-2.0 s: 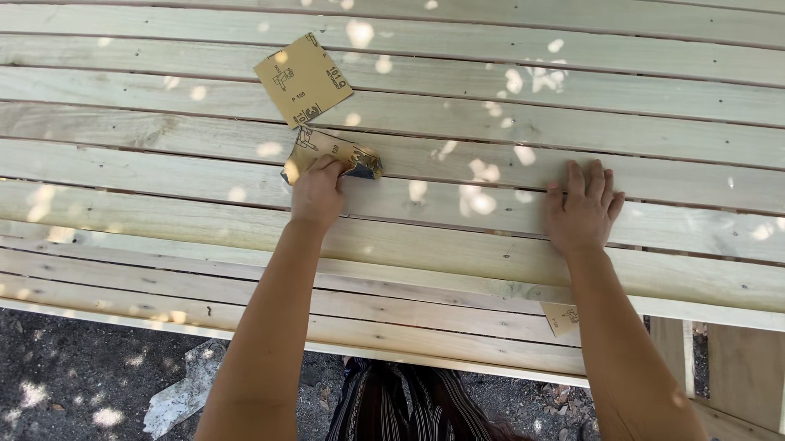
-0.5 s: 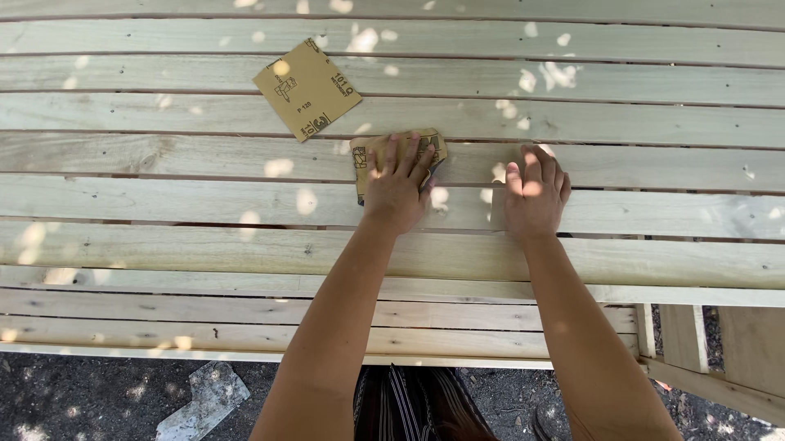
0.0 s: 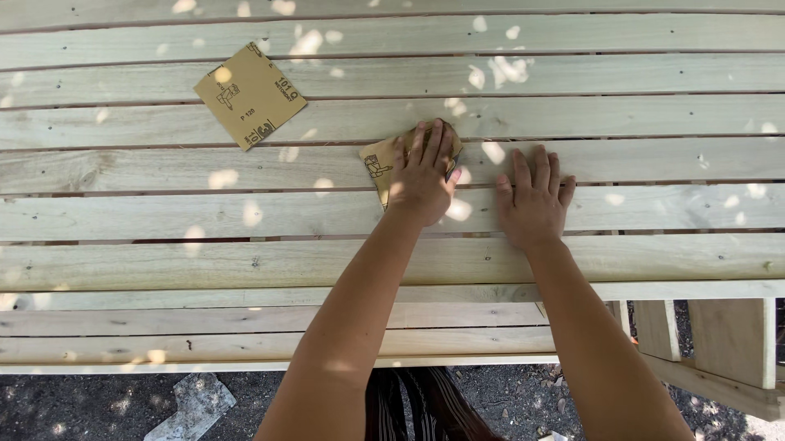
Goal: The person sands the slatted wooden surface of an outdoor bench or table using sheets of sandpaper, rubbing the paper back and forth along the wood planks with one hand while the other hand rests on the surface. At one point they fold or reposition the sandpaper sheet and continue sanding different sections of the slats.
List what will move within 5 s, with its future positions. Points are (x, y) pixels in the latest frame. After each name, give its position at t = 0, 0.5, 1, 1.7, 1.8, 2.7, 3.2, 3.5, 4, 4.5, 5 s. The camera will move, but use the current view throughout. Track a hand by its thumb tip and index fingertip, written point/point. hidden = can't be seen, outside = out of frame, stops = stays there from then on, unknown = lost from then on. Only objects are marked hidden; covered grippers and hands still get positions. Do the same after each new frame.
folded tan sandpaper sheet: (408, 164) (422, 171) (431, 189) (423, 206) (424, 167) (431, 194) (432, 192) (438, 188) (440, 185) (438, 184) (436, 171)
left hand: (462, 166)/(451, 122) (476, 173)/(463, 130) (482, 201)/(466, 163) (472, 209)/(457, 173) (476, 163)/(458, 125) (478, 203)/(475, 173) (484, 195)/(475, 159) (488, 197)/(474, 156) (493, 182)/(474, 143) (485, 187)/(470, 147) (485, 175)/(472, 133)
right hand: (501, 179)/(519, 153) (499, 182)/(509, 151) (498, 183)/(509, 150) stops

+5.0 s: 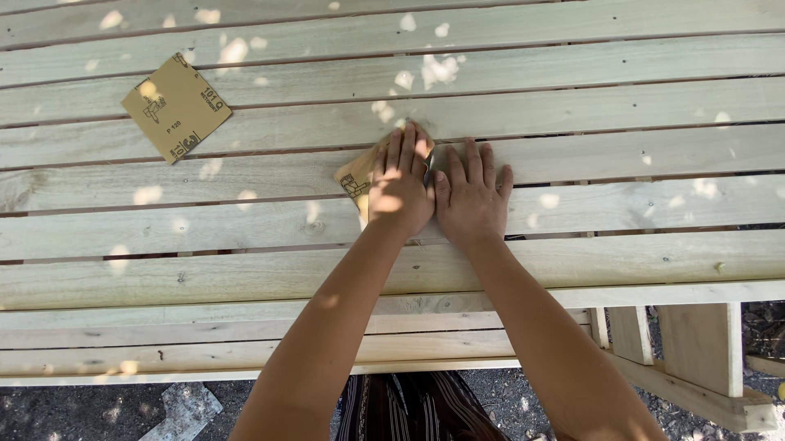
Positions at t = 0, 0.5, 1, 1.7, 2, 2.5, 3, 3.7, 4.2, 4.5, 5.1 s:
folded tan sandpaper sheet: (384, 170) (374, 172) (375, 171) (366, 214) (369, 169) (372, 159) (363, 149) (364, 214) (364, 220) (371, 153) (365, 149)
left hand: (433, 172)/(419, 128) (425, 176)/(411, 137) (425, 172)/(411, 133) (413, 219)/(412, 180) (423, 160)/(409, 124) (426, 151)/(407, 113) (417, 142)/(400, 104) (414, 215)/(405, 179) (418, 222)/(410, 183) (421, 141)/(402, 107) (417, 145)/(401, 108)
right hand: (440, 175)/(452, 146) (436, 178)/(447, 143) (434, 177)/(447, 140) (428, 178)/(442, 136) (430, 176)/(441, 133) (430, 178)/(438, 136) (427, 174)/(436, 133) (426, 175)/(428, 136) stops

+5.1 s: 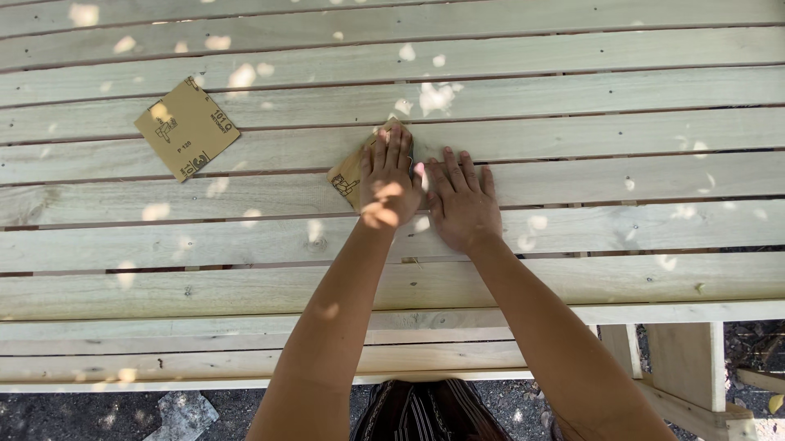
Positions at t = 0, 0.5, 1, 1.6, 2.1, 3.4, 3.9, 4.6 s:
folded tan sandpaper sheet: (372, 169) (357, 164) (359, 206) (358, 196) (354, 237) (354, 222) (354, 249) (358, 237)
left hand: (421, 166)/(406, 130) (404, 147)/(388, 113) (408, 193)/(394, 155) (408, 188)/(401, 155) (401, 235)/(388, 195) (403, 219)/(394, 180) (406, 248)/(395, 208) (406, 241)/(402, 203)
right hand: (432, 195)/(432, 159) (425, 196)/(428, 160) (425, 193)/(428, 158) (425, 195)/(429, 160) (425, 195)/(428, 159) (419, 185)/(433, 148) stops

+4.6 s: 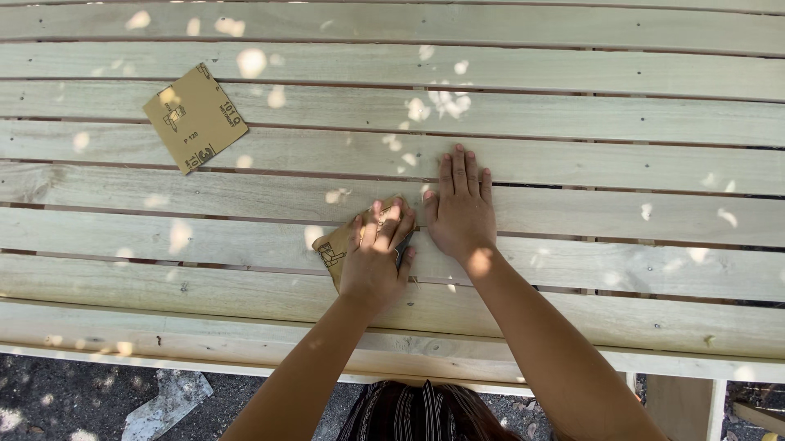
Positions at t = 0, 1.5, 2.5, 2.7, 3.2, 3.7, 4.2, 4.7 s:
folded tan sandpaper sheet: (362, 243) (369, 157) (360, 237) (368, 175) (374, 222) (361, 229) (375, 152) (385, 144)
left hand: (410, 251)/(410, 211) (419, 144)/(404, 107) (408, 247)/(405, 207) (420, 166)/(409, 131) (418, 222)/(414, 184) (412, 235)/(405, 194) (427, 150)/(415, 112) (435, 141)/(427, 107)

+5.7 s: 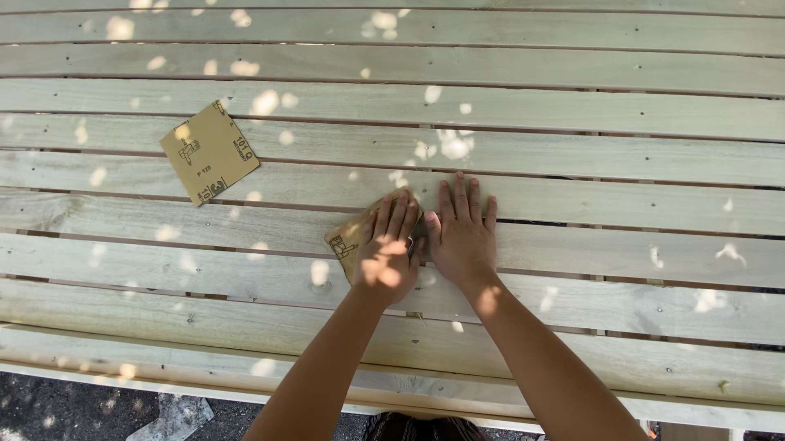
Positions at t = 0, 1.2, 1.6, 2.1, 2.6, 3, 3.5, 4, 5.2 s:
folded tan sandpaper sheet: (373, 238) (369, 164) (355, 216) (351, 255) (360, 206) (372, 165) (372, 248) (379, 190) (383, 149)
left hand: (420, 240)/(412, 200) (417, 155)/(404, 120) (404, 211)/(394, 174) (400, 253)/(389, 214) (411, 201)/(394, 163) (418, 153)/(407, 120) (421, 250)/(420, 213) (431, 187)/(416, 150) (430, 142)/(418, 106)
right hand: (428, 213)/(445, 182) (427, 217)/(445, 185) (426, 218)/(445, 185) (427, 214)/(446, 181) (427, 214)/(444, 181) (427, 218)/(443, 184) (440, 198)/(452, 164) (439, 182)/(455, 150) (442, 181)/(455, 149)

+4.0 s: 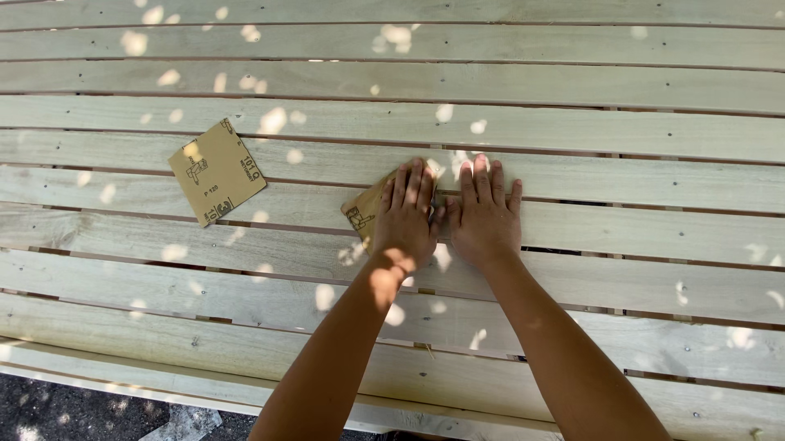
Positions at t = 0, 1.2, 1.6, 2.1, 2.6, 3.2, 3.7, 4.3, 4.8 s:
folded tan sandpaper sheet: (389, 206) (393, 163) (388, 263) (378, 271) (369, 197) (370, 168) (378, 171) (386, 186) (388, 220)
left hand: (442, 203)/(427, 164) (442, 156)/(429, 119) (438, 268)/(435, 228) (429, 268)/(421, 225) (418, 190)/(402, 153) (421, 159)/(399, 124) (427, 160)/(413, 124) (437, 187)/(429, 150) (436, 220)/(427, 182)
right hand: (451, 198)/(468, 164) (453, 197)/(468, 164) (452, 191)/(467, 159) (453, 185)/(471, 154) (454, 188)/(472, 157) (454, 195)/(474, 164) (449, 200)/(470, 166) (448, 197)/(465, 162) (453, 166)/(464, 133)

